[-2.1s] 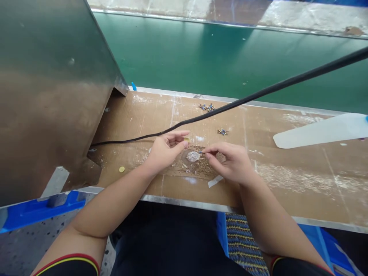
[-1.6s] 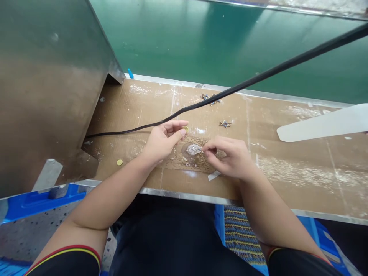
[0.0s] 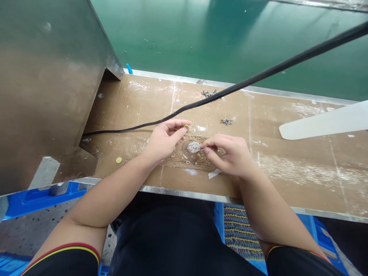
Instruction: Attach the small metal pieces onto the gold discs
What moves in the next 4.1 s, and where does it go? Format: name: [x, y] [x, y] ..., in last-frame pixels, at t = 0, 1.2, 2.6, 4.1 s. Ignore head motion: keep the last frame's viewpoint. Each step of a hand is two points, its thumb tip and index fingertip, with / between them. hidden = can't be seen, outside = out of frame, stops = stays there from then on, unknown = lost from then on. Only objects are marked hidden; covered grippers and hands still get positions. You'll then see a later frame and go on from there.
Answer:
gold disc: [187, 127] [187, 127] [193, 131] [195, 129]
small metal piece: [200, 148] [196, 146] [196, 135] [199, 131]
left hand: [188, 129]/[191, 124] [188, 129]/[192, 124] [197, 131]/[191, 132] [194, 136]/[194, 131]
right hand: [207, 149]/[201, 150] [204, 148]/[197, 149] [200, 139]/[197, 137] [203, 135]/[200, 131]

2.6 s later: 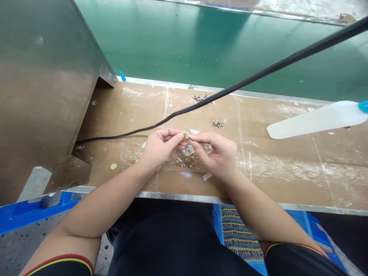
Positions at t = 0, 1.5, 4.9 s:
right hand: [193, 142]/[190, 141] [195, 138]/[192, 135] [298, 255]/[298, 252]

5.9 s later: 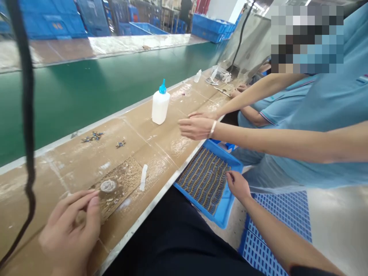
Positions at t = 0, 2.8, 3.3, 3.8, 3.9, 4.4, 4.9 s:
small metal piece: hidden [120, 151] [118, 155] [116, 160] [115, 161] [102, 168] [104, 177]
right hand: [226, 173]/[224, 174] [124, 153]/[119, 151] [121, 153]/[119, 152] [110, 161]/[114, 156] [109, 163]/[114, 157] [95, 168]/[105, 162] [102, 180]/[106, 176]

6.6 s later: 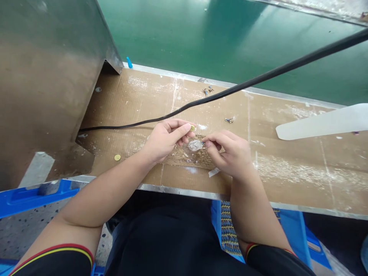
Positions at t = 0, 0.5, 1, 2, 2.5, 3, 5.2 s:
gold disc: [193, 128] [193, 128] [195, 128] [192, 127] hidden hidden [271, 164]
small metal piece: [201, 142] [201, 142] [196, 132] [195, 130] hidden hidden [276, 165]
left hand: [192, 126]/[194, 129] [192, 126]/[194, 129] [198, 128]/[195, 130] [198, 134]/[199, 127] unknown
right hand: [209, 142]/[204, 144] [208, 142]/[203, 144] [203, 137]/[199, 134] [203, 132]/[199, 129] [190, 133]/[194, 126] [273, 162]/[270, 157] [225, 119]/[220, 116]

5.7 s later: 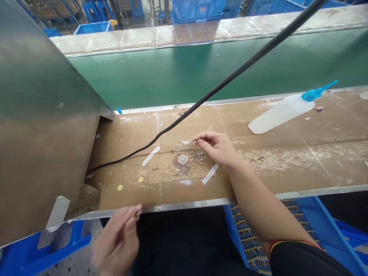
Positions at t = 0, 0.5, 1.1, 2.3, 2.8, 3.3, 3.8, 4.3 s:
gold disc: hidden [176, 149] [172, 144] [171, 145] [171, 145] [174, 146] [175, 146] [188, 137]
small metal piece: hidden [187, 155] [187, 157] [183, 158] [182, 156] [177, 149] [177, 148] [191, 137]
right hand: [198, 141]/[193, 141] [194, 155]/[189, 157] [193, 157]/[188, 159] [189, 156]/[184, 158] [189, 154]/[184, 156] [182, 151]/[178, 152] [182, 149]/[178, 149] [193, 139]/[191, 134]

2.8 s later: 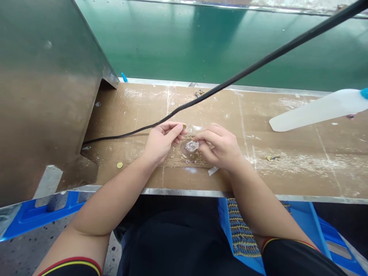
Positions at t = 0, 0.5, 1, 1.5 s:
gold disc: [184, 126] [188, 128] [189, 128] [205, 120]
small metal piece: [194, 141] [191, 132] [191, 131] [208, 121]
left hand: [188, 126]/[184, 127] [192, 129]/[188, 131] [192, 131]/[190, 128] [195, 127]/[185, 123]
right hand: [203, 140]/[196, 141] [197, 135]/[191, 135] [197, 133]/[191, 133] [211, 123]/[209, 117]

